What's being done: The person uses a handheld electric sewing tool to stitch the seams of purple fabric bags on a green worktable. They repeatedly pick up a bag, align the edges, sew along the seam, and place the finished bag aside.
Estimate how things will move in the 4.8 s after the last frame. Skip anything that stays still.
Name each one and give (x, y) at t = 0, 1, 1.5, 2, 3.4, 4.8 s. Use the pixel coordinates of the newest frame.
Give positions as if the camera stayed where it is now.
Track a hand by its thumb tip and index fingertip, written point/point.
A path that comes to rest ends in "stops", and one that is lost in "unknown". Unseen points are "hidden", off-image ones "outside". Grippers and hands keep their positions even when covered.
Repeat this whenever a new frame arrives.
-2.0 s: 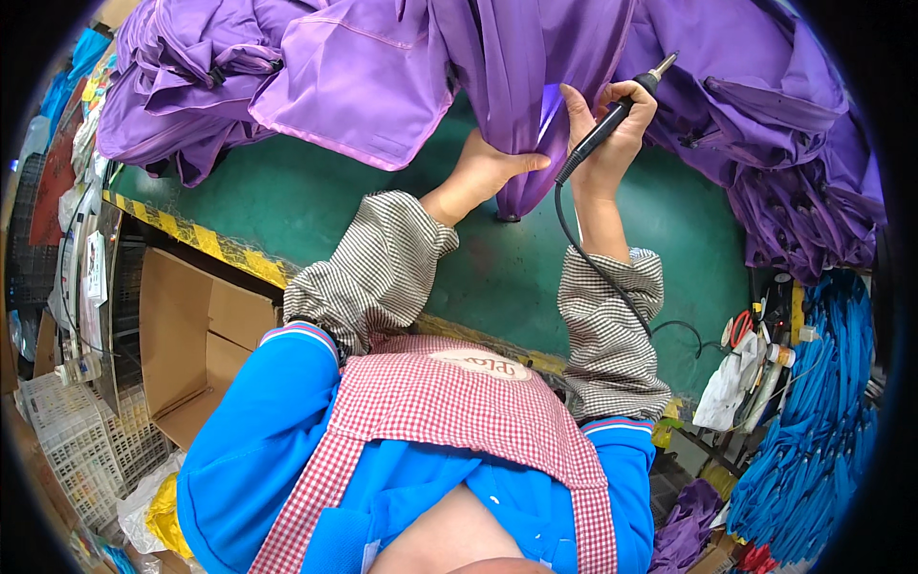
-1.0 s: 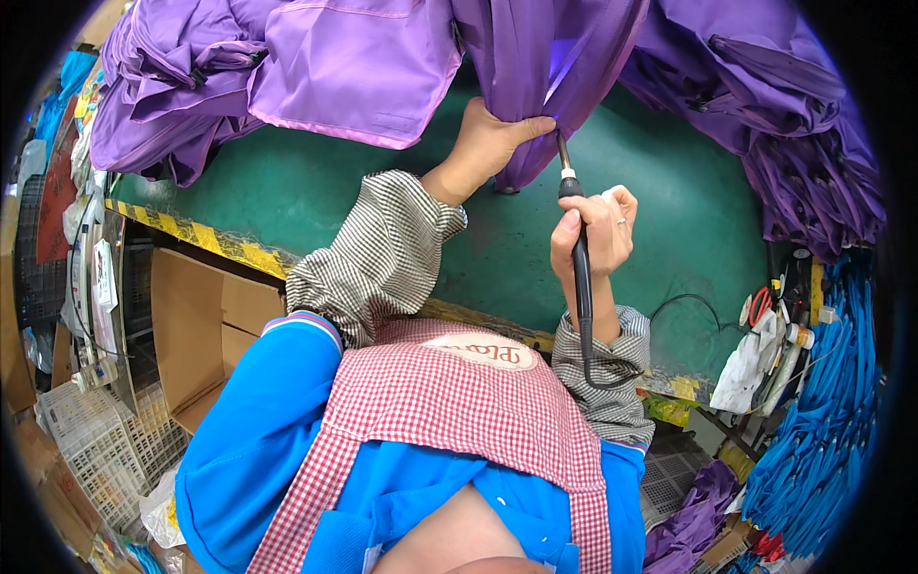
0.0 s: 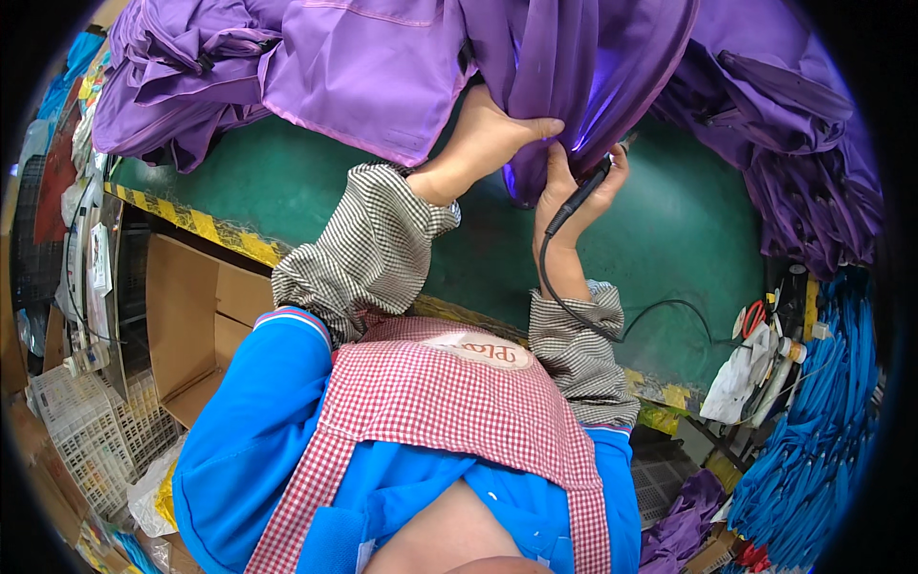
black corded soldering-iron tool: (588, 188) (572, 227) (650, 134) hidden (645, 203) (567, 242)
purple fabric bag with bear print: (502, 65) (511, 71) (518, 31) (540, 29) (605, 78) (629, 81)
left hand: (564, 125)/(548, 86) (561, 114)/(542, 67) (455, 276)/(490, 214) unknown
right hand: (559, 139)/(607, 137) (567, 214)/(567, 205) (622, 86)/(629, 91) unknown

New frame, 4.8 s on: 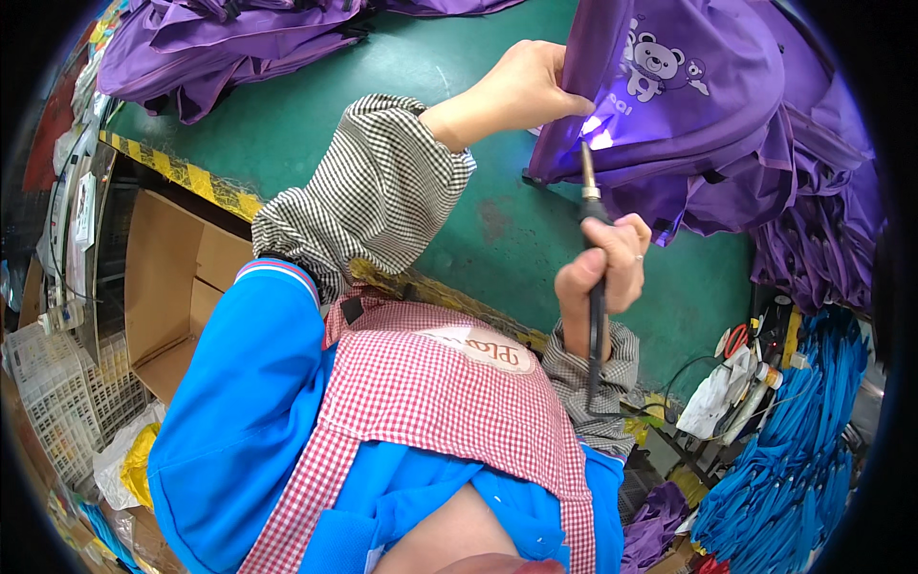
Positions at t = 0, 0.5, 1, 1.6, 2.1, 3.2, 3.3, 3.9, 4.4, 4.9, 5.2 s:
black corded soldering-iron tool: (594, 241) (600, 230) (758, 351) (704, 278) (671, 226) (698, 100) (676, 99) (665, 130) (597, 228) (589, 178) (600, 198)
purple fabric bag with bear print: (660, 100) (662, 93) (831, 149) (781, 102) stops
purple fabric bag: (222, 22) (222, 22) (222, 22) (222, 22) outside outside (529, 17) (531, 52) (529, 60) (544, 61) (565, 70)
left hand: (590, 108)/(580, 90) (578, 96)/(569, 75) (789, 59)/(789, 52) outside unknown
right hand: (590, 239)/(592, 217) (585, 228)/(588, 217) (746, 329)/(763, 344) (702, 257)/(704, 256) (658, 201)/(665, 200) (651, 42)/(698, 65) (630, 57)/(668, 72) (630, 89)/(661, 92) (594, 214)/(590, 209) (572, 139)/(624, 125) (569, 151)/(613, 143)

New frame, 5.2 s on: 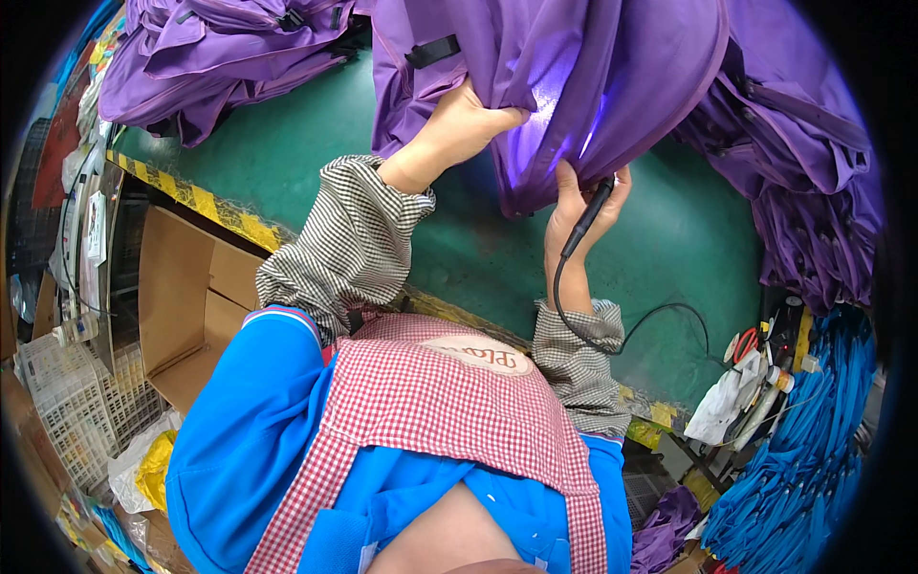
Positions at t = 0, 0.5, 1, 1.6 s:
black corded soldering-iron tool: (594, 207) (604, 190) (591, 259) (632, 136)
purple fabric bag: (552, 75) (547, 78) (543, 79) (536, 60)
left hand: (533, 116)/(535, 90) (580, 140)/(573, 93) (577, 141)/(565, 109) (569, 193)/(564, 109)
right hand: (559, 160)/(605, 149) (571, 156)/(623, 150) (598, 258)/(591, 247) (593, 100)/(619, 85)

